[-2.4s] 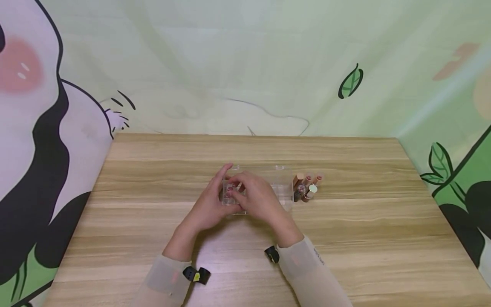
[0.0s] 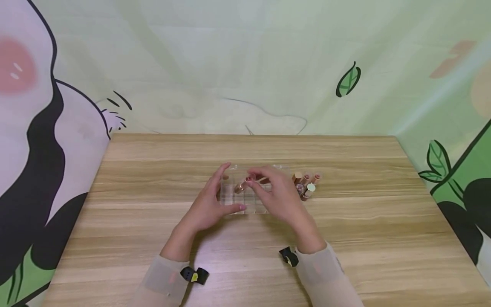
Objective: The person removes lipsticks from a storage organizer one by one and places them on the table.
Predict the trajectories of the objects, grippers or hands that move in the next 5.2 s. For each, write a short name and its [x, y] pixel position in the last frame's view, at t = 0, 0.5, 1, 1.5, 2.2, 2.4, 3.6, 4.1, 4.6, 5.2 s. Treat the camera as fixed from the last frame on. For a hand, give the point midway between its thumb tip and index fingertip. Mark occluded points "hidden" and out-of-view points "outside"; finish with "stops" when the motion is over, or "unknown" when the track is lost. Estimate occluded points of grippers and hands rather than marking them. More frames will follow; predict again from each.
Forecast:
clear-capped rose-gold lipstick: [243, 185] [253, 181] [264, 180] [270, 179] [277, 178] [279, 177] [300, 178] [308, 178] [315, 176] [322, 176]
right hand: [245, 175] [256, 172] [266, 171] [270, 172] [278, 171] [279, 172] [299, 172] [307, 171] [312, 169] [317, 169]

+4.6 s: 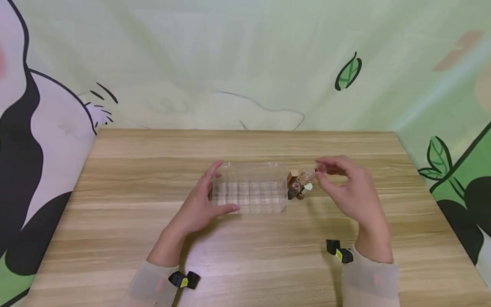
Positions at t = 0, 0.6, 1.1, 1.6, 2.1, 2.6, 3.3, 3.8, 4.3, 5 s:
clear-capped rose-gold lipstick: [311, 175] [319, 175] [324, 174] [325, 176] [326, 177] [325, 179] [321, 183] [317, 184] stops
right hand: [309, 167] [314, 167] [320, 168] [320, 168] [319, 169] [318, 172] [314, 177] [310, 180] stops

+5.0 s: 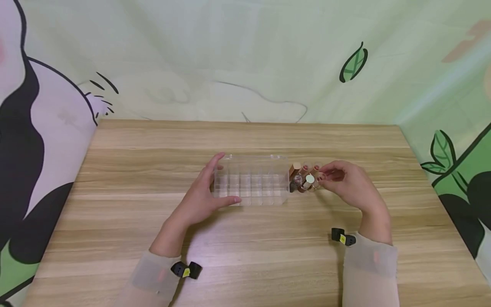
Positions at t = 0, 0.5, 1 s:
right hand: [310, 176] [318, 168] [321, 164]

